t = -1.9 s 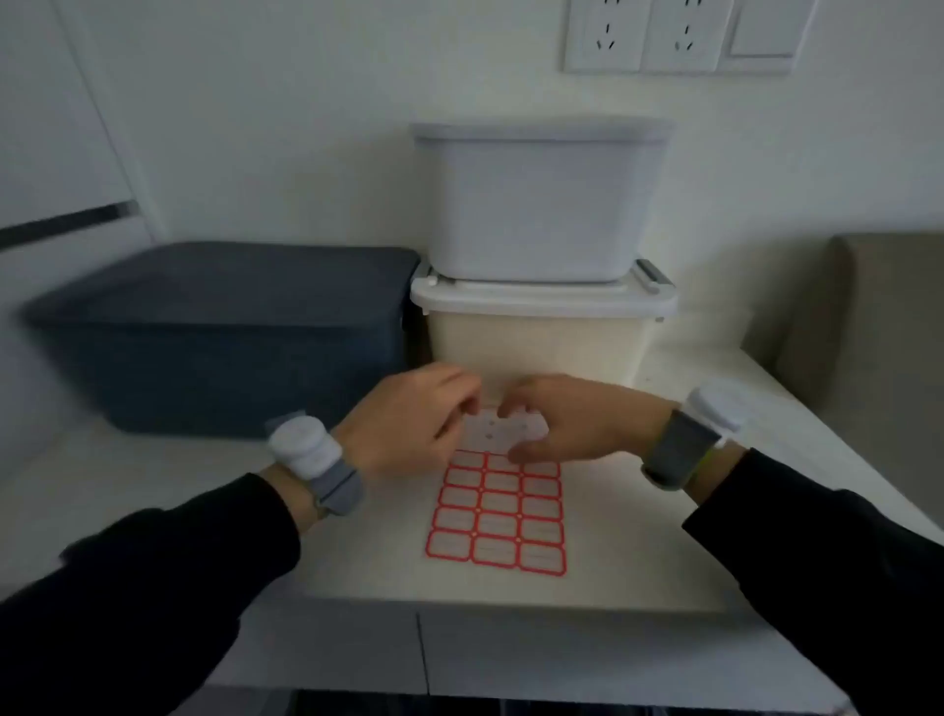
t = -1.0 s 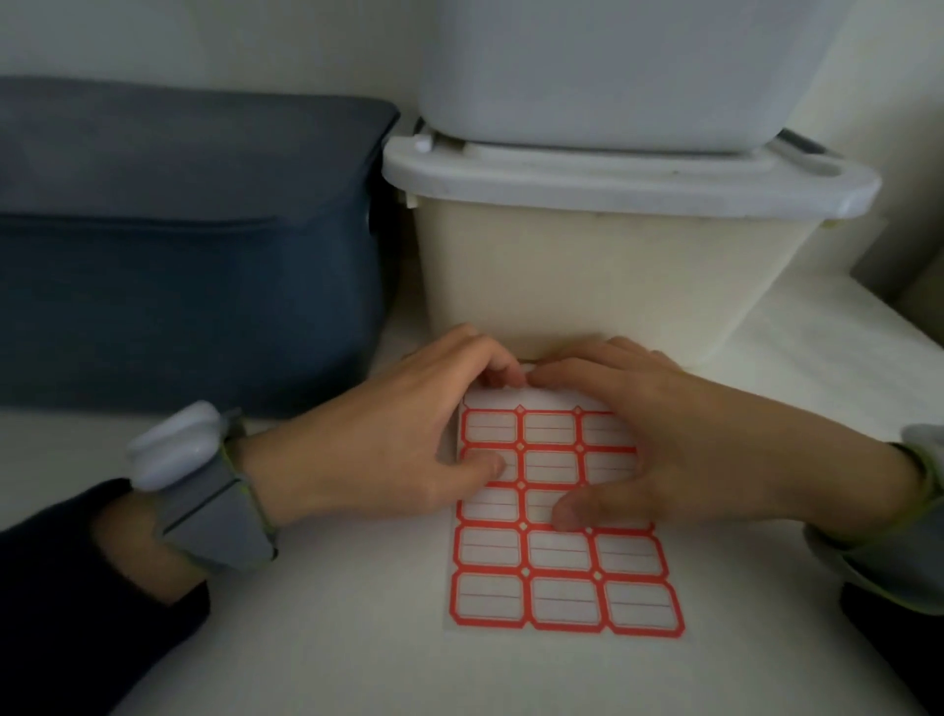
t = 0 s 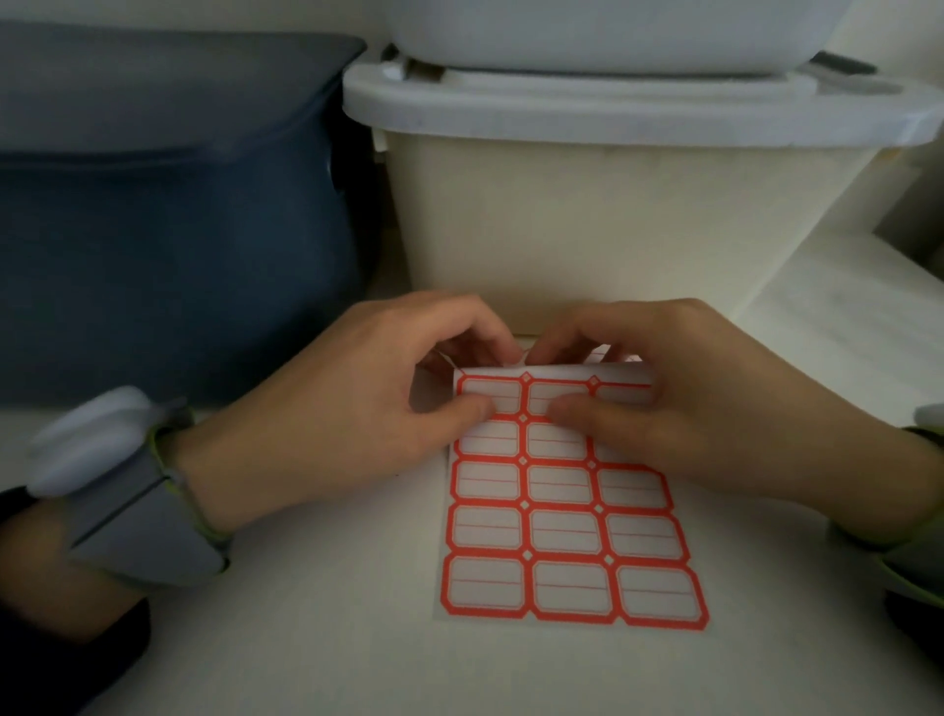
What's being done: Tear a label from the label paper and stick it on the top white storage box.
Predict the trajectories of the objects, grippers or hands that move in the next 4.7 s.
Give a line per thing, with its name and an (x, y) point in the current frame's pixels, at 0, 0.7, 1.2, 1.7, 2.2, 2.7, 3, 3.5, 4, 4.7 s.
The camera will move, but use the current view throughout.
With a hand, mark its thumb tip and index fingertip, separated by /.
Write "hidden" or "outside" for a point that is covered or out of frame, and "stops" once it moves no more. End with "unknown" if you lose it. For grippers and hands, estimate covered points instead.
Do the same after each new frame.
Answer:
sheet of red-bordered labels: (559, 469) (559, 472) (560, 470) (562, 471) (563, 466) (566, 485) (567, 489) (564, 497) stops
red-bordered white label: (493, 396) (493, 396) (493, 396) (493, 396) (493, 396) (493, 396) (493, 396) (493, 396) (493, 396) (522, 414)
left hand: (501, 404)/(523, 363) (494, 397)/(522, 372) (498, 393)/(521, 377) (498, 403)/(517, 389) (491, 400)/(488, 348) (501, 406)/(514, 369) (505, 401)/(521, 374) (507, 412)/(519, 386) (504, 408)/(516, 380) (506, 407)/(517, 387)
right hand: (544, 403)/(521, 376) (538, 388)/(518, 370) (540, 385)/(520, 371) (541, 381)/(523, 372) (552, 373)/(542, 360) (531, 412)/(514, 373) (532, 412)/(509, 380) stops

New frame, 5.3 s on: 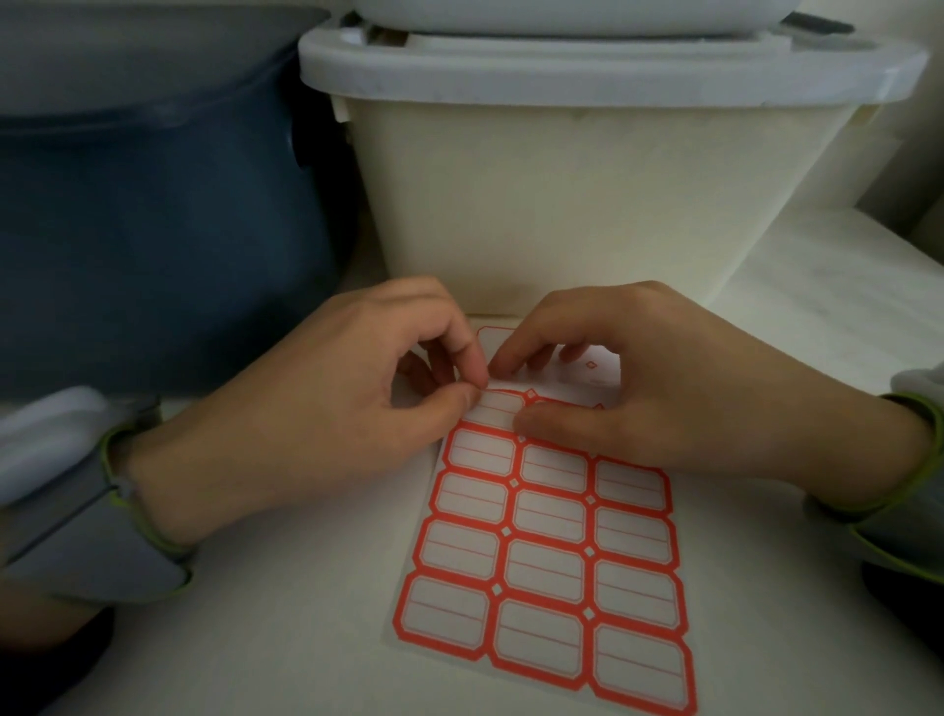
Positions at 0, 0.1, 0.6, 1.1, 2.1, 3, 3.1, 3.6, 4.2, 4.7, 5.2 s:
sheet of red-bordered labels: (550, 490) (551, 494) (545, 496) (545, 500) (549, 511) (740, 431) stops
red-bordered white label: (496, 409) (496, 412) (493, 415) (496, 418) (490, 415) (490, 321) (498, 325) (569, 177) outside outside outside
left hand: (488, 395)/(494, 389) (489, 401)/(495, 398) (498, 401)/(492, 409) (494, 419)/(489, 419) (494, 392)/(489, 402) (476, 321)/(478, 306) (475, 331)/(484, 313) (539, 150)/(533, 139) outside outside outside
right hand: (508, 418)/(477, 378) (510, 422)/(478, 383) (505, 453)/(473, 395) (509, 454)/(477, 397) (504, 464)/(469, 398) (525, 315)/(525, 313) (521, 312)/(520, 319) (628, 153)/(633, 177) outside outside outside

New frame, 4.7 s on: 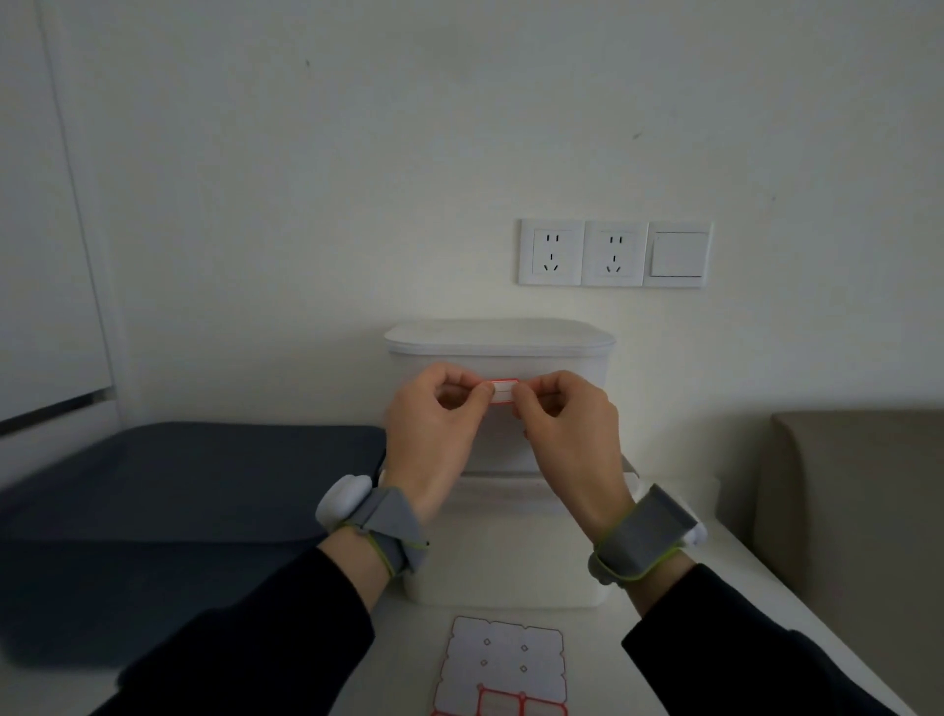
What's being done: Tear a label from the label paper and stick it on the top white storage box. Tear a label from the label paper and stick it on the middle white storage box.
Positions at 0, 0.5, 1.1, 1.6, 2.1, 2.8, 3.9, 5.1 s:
sheet of red-bordered labels: (501, 675) (501, 675) (501, 675) (501, 675) (501, 675) (501, 675) (501, 675) (453, 675)
left hand: (488, 382)/(483, 386) (488, 367)/(485, 374) (486, 365)/(481, 373) (485, 365)/(480, 373) (486, 365)/(480, 373) (472, 401)/(469, 383) (443, 619)/(468, 624) (468, 632)/(475, 618)
right hand: (521, 383)/(519, 394) (520, 369)/(520, 378) (518, 371)/(518, 379) (516, 371)/(516, 380) (517, 370)/(518, 379) (531, 403)/(520, 380) (496, 657)/(478, 630) (486, 670)/(483, 635)

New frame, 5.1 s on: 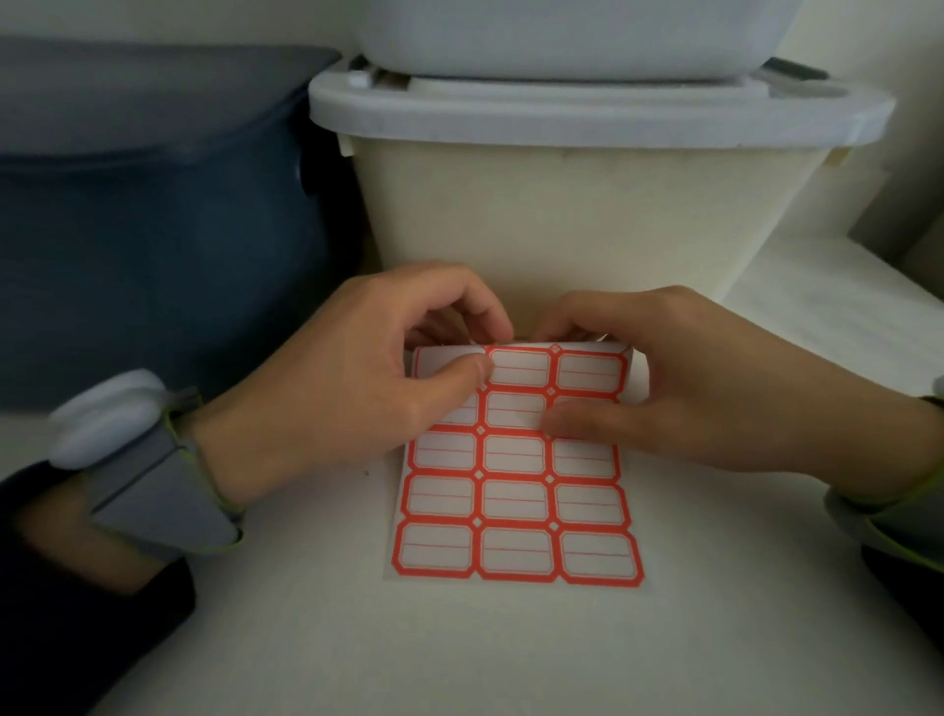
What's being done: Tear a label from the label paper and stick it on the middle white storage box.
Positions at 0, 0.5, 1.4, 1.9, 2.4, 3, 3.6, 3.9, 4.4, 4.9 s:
sheet of red-bordered labels: (515, 443) (514, 447) (507, 461) (495, 490) (496, 497) (497, 500) (501, 507) (502, 494) (503, 469) (503, 469)
red-bordered white label: (521, 368) (521, 368) (513, 384) (513, 407) (514, 418) (518, 429) (519, 433) (514, 374) (514, 356) (552, 270)
left hand: (505, 362)/(517, 342) (500, 361)/(513, 347) (514, 376)/(508, 364) (517, 391)/(510, 389) (524, 402)/(515, 409) (523, 423)/(518, 427) (522, 417)/(517, 423) (515, 365)/(509, 373) (508, 340)/(505, 353) (463, 314)/(499, 268)
right hand: (536, 415)/(527, 368) (536, 403)/(521, 371) (536, 394)/(518, 376) (534, 443)/(514, 401) (530, 453)/(513, 399) (531, 462)/(512, 399) (530, 477)/(510, 396) (527, 451)/(509, 372) (543, 347)/(544, 360) (591, 272)/(589, 286)

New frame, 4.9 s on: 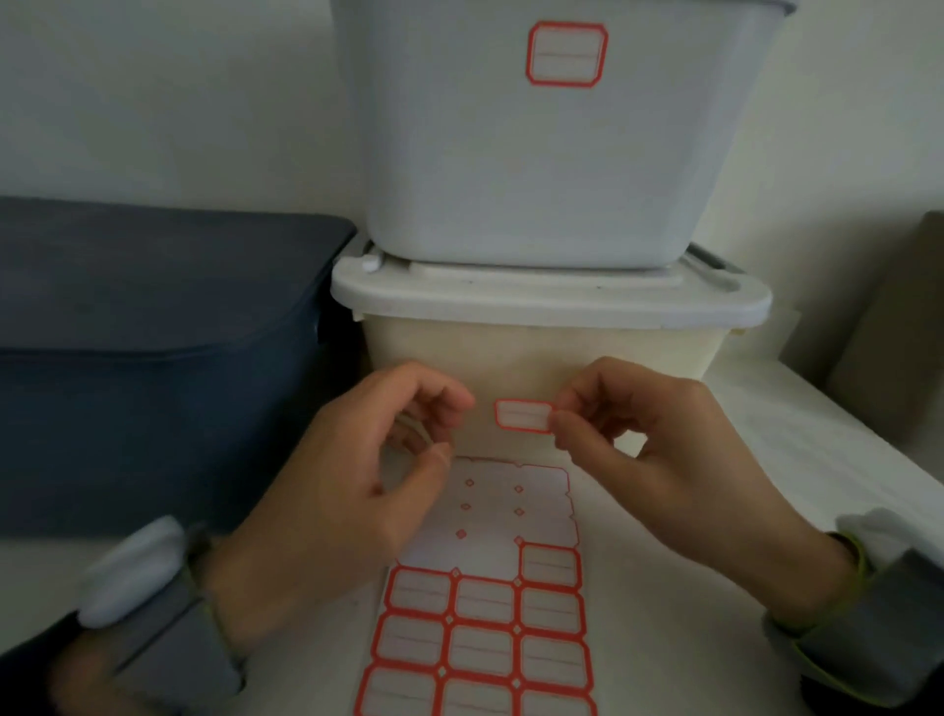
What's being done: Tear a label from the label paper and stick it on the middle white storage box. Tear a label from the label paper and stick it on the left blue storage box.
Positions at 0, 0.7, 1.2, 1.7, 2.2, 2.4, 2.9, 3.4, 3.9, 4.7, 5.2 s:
sheet of red-bordered labels: (484, 590) (484, 590) (484, 590) (484, 590) (484, 590) (484, 590) (484, 590) (484, 590) (484, 590) (474, 605) (452, 595)
red-bordered white label: (524, 415) (529, 367) stops
left hand: (449, 454)/(479, 417) (460, 480)/(527, 408) (468, 482)/(534, 382) (468, 482)/(532, 372) (465, 479)/(529, 369) (466, 479)/(527, 367) (451, 479)/(524, 381) (451, 468)/(521, 387) (510, 588)/(541, 505) (496, 546)/(506, 501) (497, 515)/(510, 490)
right hand: (555, 419)/(554, 431) (556, 370)/(558, 386) (557, 361)/(559, 380) (559, 361)/(561, 376) (564, 358)/(570, 372) (543, 390)/(541, 388) (567, 395)/(549, 381) (566, 394)/(547, 362) (533, 547)/(517, 498) (520, 565)/(506, 506) (512, 551)/(500, 507)

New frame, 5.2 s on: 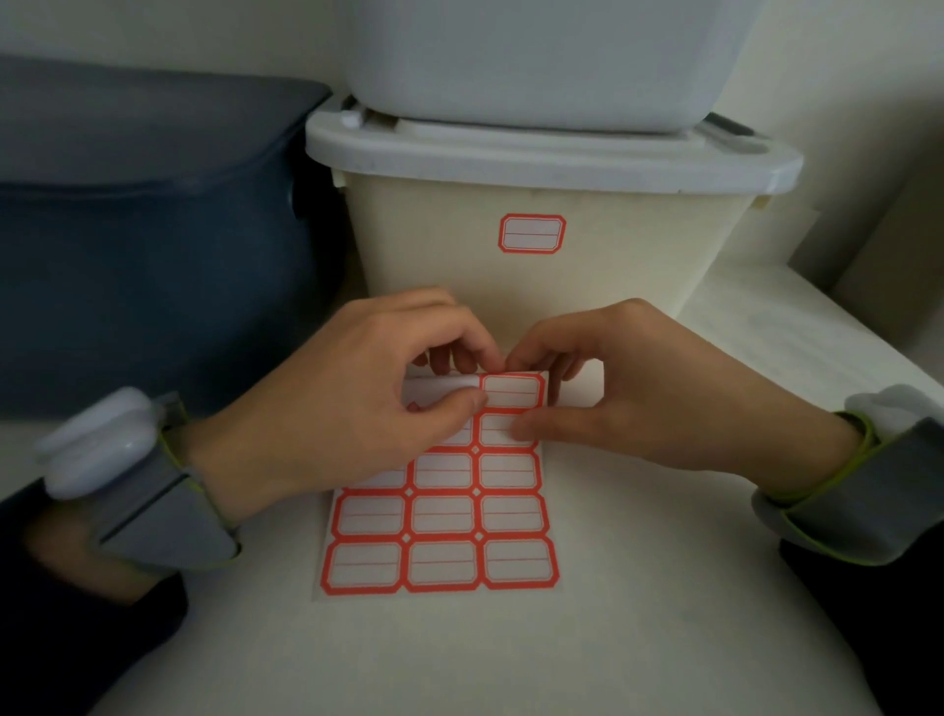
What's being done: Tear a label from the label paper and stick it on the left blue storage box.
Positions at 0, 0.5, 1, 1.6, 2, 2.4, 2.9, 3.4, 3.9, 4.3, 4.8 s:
sheet of red-bordered labels: (444, 465) (440, 470) (421, 474) (406, 491) (399, 501) (400, 500) (400, 503) (399, 513) (409, 526) stops
red-bordered white label: (512, 391) (512, 391) (502, 406) (497, 422) (496, 430) (497, 427) (496, 429) (498, 437) (499, 421) (489, 380) (430, 355)
left hand: (490, 394)/(505, 371) (489, 404)/(507, 381) (491, 403)/(500, 389) (492, 408)/(492, 404) (489, 421)/(494, 418) (484, 419)/(492, 417) (487, 416)/(491, 420) (485, 422)/(493, 425) (486, 404)/(494, 403) (472, 371)/(484, 373) (367, 339)/(390, 290)
right hand: (505, 429)/(493, 391) (503, 430)/(495, 394) (543, 415)/(496, 398) (531, 405)/(501, 405) (536, 414)/(507, 412) (537, 417)/(505, 414) (536, 420)/(505, 415) (539, 422)/(507, 422) (555, 411)/(505, 420) (513, 386)/(517, 382) (480, 372)/(483, 379)

